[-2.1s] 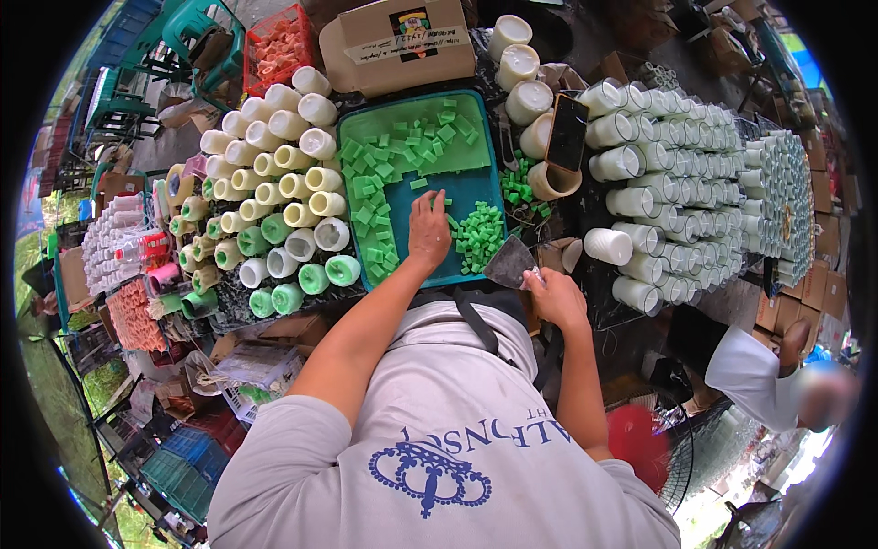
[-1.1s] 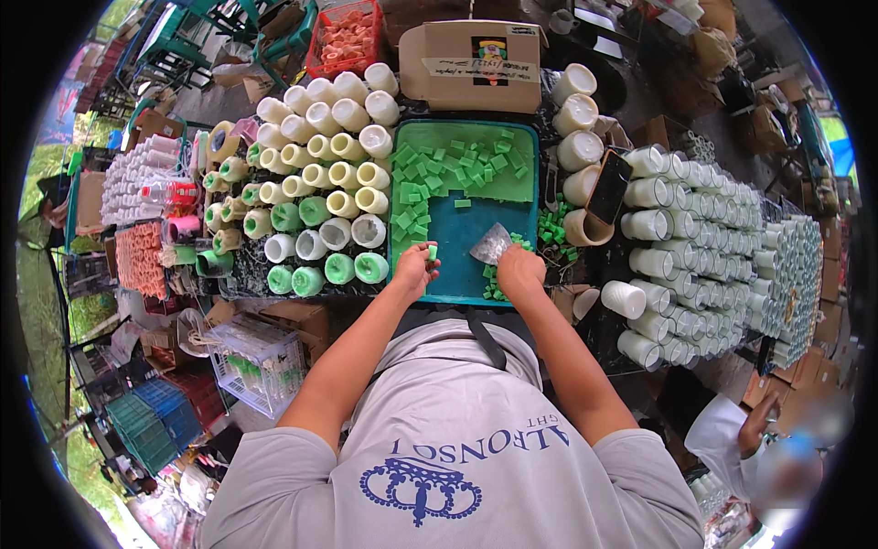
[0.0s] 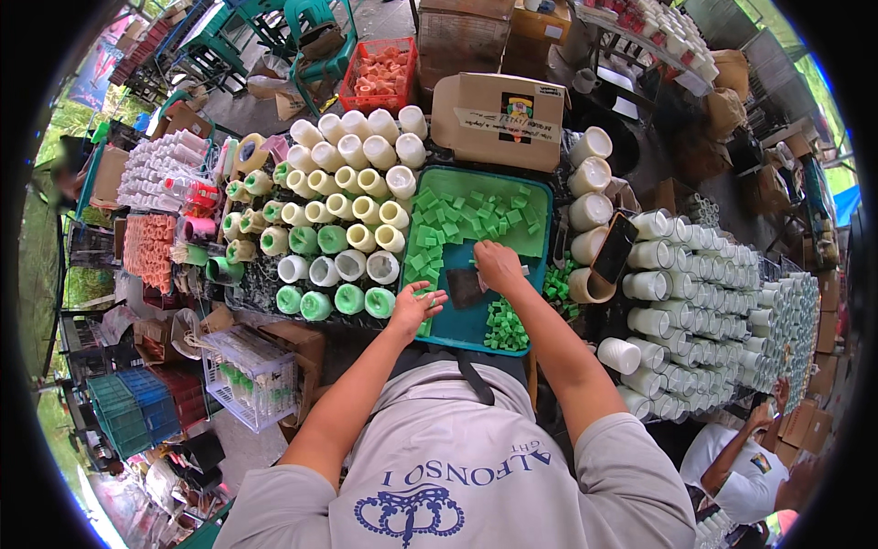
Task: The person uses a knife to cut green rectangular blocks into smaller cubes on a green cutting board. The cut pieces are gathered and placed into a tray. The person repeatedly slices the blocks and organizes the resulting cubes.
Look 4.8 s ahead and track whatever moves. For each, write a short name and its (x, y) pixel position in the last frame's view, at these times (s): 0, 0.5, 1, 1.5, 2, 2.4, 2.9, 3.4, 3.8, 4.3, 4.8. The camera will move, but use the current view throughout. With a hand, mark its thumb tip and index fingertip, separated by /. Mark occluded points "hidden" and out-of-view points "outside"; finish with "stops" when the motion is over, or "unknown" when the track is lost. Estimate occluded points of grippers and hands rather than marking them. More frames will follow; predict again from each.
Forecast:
pile of flat green wax chunks: (460, 222) (460, 222) (460, 222) (460, 222) (460, 222) (460, 222) (460, 222) (454, 232) (460, 225) (469, 220) (479, 215)
left hand: (433, 292)/(428, 284) (465, 227)/(458, 228) (442, 293)/(439, 291) (437, 302)/(430, 297) (422, 320)/(414, 316) (430, 322)/(419, 311) (432, 324)/(429, 324) (428, 320)/(418, 320) (413, 329)/(409, 326) stops
right hand: (480, 272)/(479, 254) (487, 236)/(489, 226) (503, 283)/(496, 271) (502, 277)/(497, 265) (418, 315)/(407, 281) (425, 308)/(417, 290) (435, 301)/(426, 282) (442, 315)/(433, 279) (418, 305)/(412, 286) (420, 280)/(414, 266) (443, 249)/(441, 239)

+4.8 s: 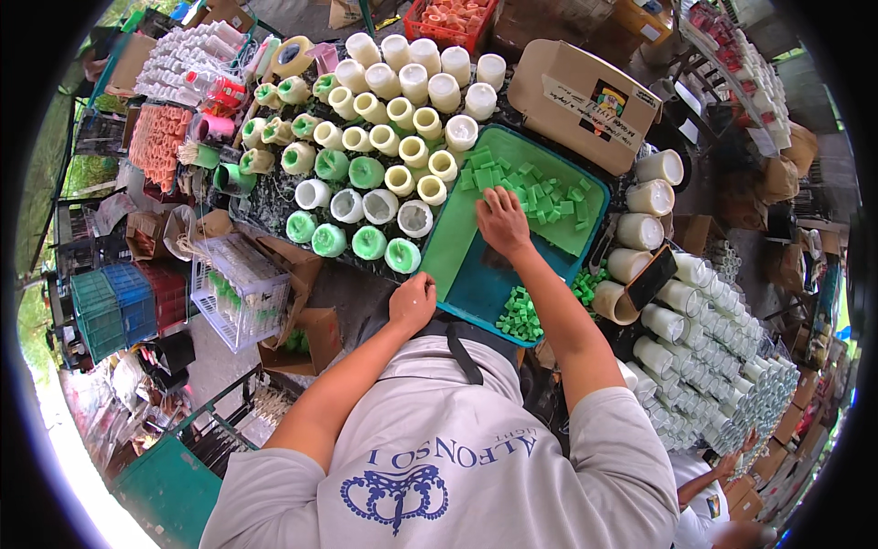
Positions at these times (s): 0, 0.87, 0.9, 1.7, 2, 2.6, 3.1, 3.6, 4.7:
metal scraper knife: (498, 258) (498, 258) (498, 258) (498, 258) (498, 258) (498, 258) (529, 263) (537, 254) (475, 297)
pile of flat green wax chunks: (527, 188) (538, 195) (539, 194) (547, 193) (555, 195) (546, 197) stops
left hand: (431, 286)/(429, 284) (433, 293)/(431, 290) (432, 293)/(430, 290) (430, 297)/(428, 293) (436, 299)/(437, 293) (461, 281)/(462, 274) (515, 240)/(496, 214) (519, 218)/(516, 197) (416, 287)/(411, 268)
right hand: (480, 213)/(481, 202) (460, 179)/(470, 153) (462, 181)/(472, 157) (466, 164)/(477, 152) (502, 185)/(511, 172) (512, 245)/(515, 232) (537, 272)/(536, 254) (546, 278)/(552, 261) (493, 302)/(500, 302)

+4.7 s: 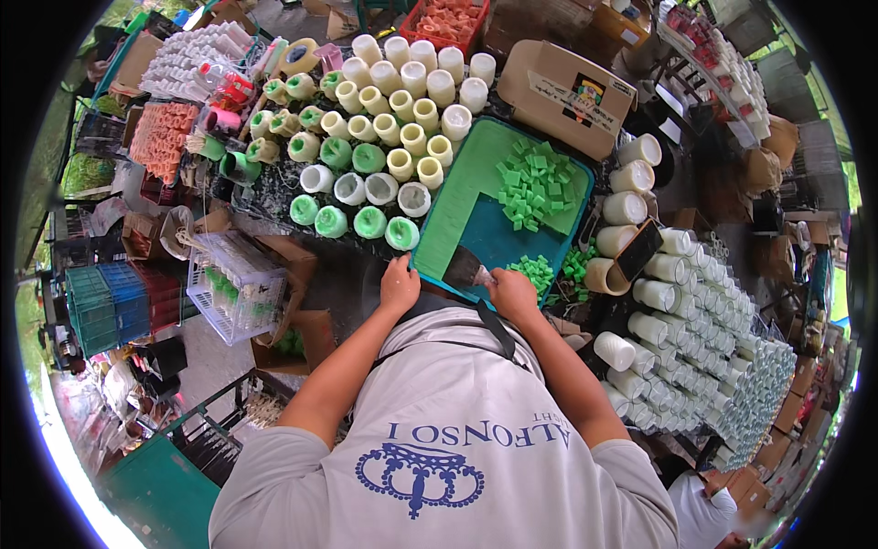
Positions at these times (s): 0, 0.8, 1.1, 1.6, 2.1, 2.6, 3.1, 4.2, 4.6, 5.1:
metal scraper knife: (471, 272) (463, 270) (467, 272) (492, 248) (489, 238) (482, 232) (490, 242) (513, 251) (492, 218) (481, 215)
rectangular green wax slab: hidden hidden (448, 260) (473, 233) (469, 227) (466, 226) (474, 234) hidden hidden hidden
left hand: (412, 271)/(407, 254) (411, 270)/(410, 255) (436, 284)/(433, 256) (417, 281)/(406, 273) (425, 277)/(411, 277) (428, 278)/(413, 279) (440, 276)/(422, 250) (479, 262)/(473, 237) (454, 272)/(451, 246) (442, 278)/(437, 259)
right hand: (488, 281)/(494, 283) (476, 273)/(481, 275) (482, 283)/(486, 273) (504, 257)/(508, 257) (501, 242)/(508, 242) (491, 237)/(498, 235) (499, 253)/(505, 245) (529, 264)/(535, 264) (509, 230)/(514, 230) (500, 220)/(503, 218)

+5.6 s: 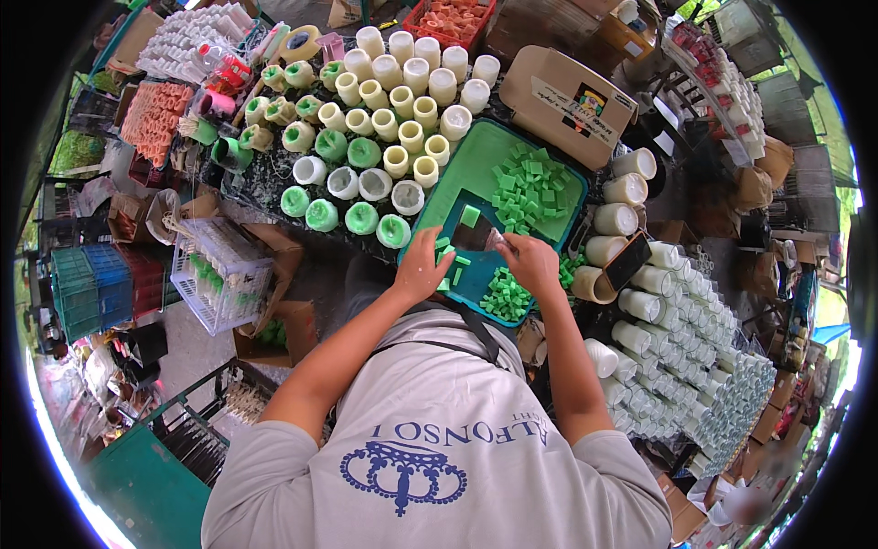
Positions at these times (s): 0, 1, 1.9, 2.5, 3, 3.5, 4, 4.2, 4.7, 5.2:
metal scraper knife: (481, 239) (521, 243) stops
small green wax block: hidden hidden hidden hidden (458, 260) (477, 250) (497, 254) (501, 261) (496, 259) (493, 269)
left hand: (452, 254)/(444, 229) (455, 238)/(455, 216) (460, 240)/(460, 231) (431, 262)/(438, 243) (442, 260)/(447, 242) (479, 259)/(477, 250) (488, 257)/(497, 247) (492, 260)/(502, 250) (491, 259)/(486, 267) (491, 249)/(483, 252)
right hand: (501, 247)/(505, 240) (507, 249)/(513, 235) (521, 236)/(501, 241) (552, 208)/(567, 201) (465, 263)/(467, 256) (484, 257)/(480, 254) (503, 263)/(506, 247) (509, 258)/(509, 246) (499, 261)/(505, 252) (504, 248)/(493, 250)

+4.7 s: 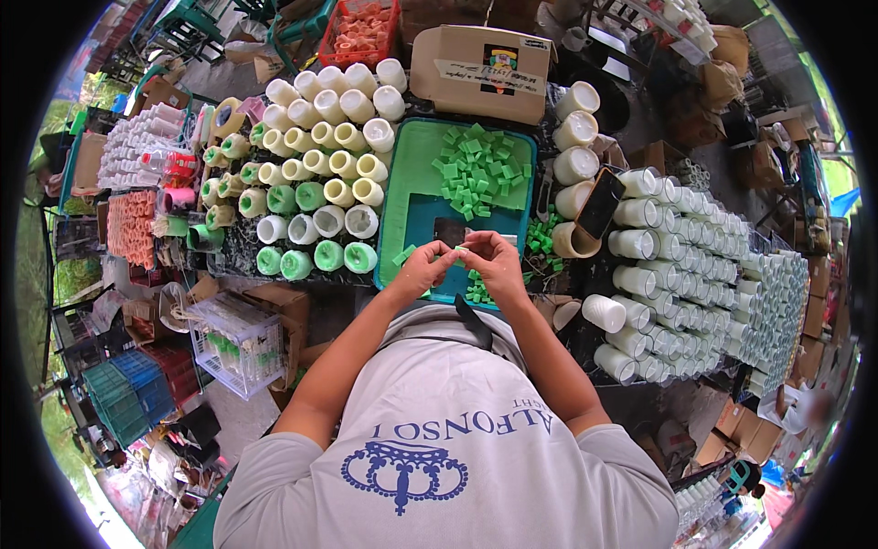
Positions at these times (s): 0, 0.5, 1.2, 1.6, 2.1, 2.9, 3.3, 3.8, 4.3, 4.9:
short green wax strip: hidden hidden (434, 279) (436, 274) (438, 253) (435, 251) (436, 254) (455, 250) (483, 229) hidden
left hand: (453, 252)/(452, 261) (451, 243)/(447, 248) (414, 233)/(414, 227) (424, 269)/(421, 269) (438, 252)/(441, 248) (444, 254)/(446, 250) (446, 254)/(445, 252) (452, 252)/(455, 238) (418, 260)/(421, 244) (410, 274)/(408, 253)
right hand: (461, 252)/(466, 240) (469, 236)/(460, 241) (450, 246)/(462, 235) (435, 280)/(442, 271) (447, 250)/(452, 243) (446, 245)/(444, 244) (447, 247)/(448, 243) (458, 235)/(451, 233) (492, 209)/(474, 212) (510, 174)/(509, 160)

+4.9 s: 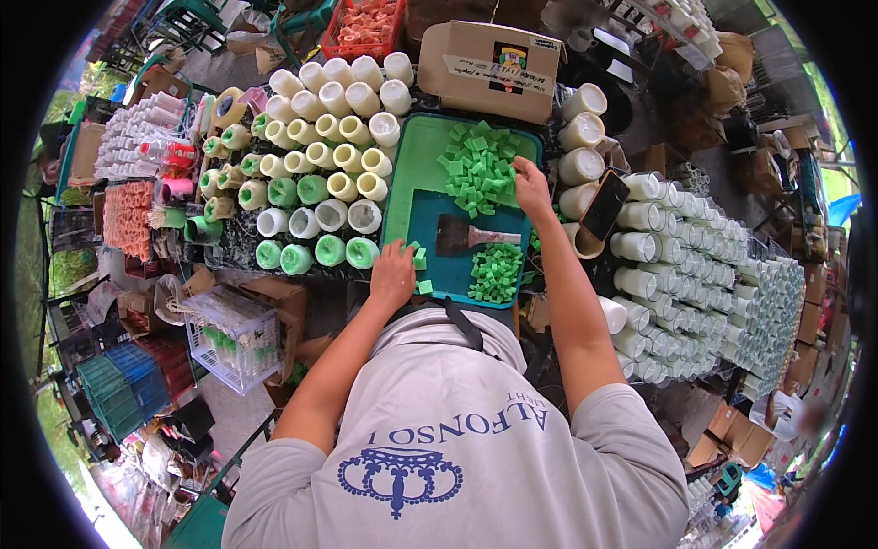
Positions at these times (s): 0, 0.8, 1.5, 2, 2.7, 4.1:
left hand: (411, 270)/(410, 250) (409, 271)/(403, 255) (419, 272)/(422, 262) (422, 266)/(418, 255) (446, 216)/(443, 207) (410, 285)/(408, 278)
right hand: (514, 173)/(513, 158) (430, 270)/(414, 254) (450, 250)/(437, 241) (435, 263)/(440, 261) (460, 214)/(457, 215) (422, 276)/(428, 254)

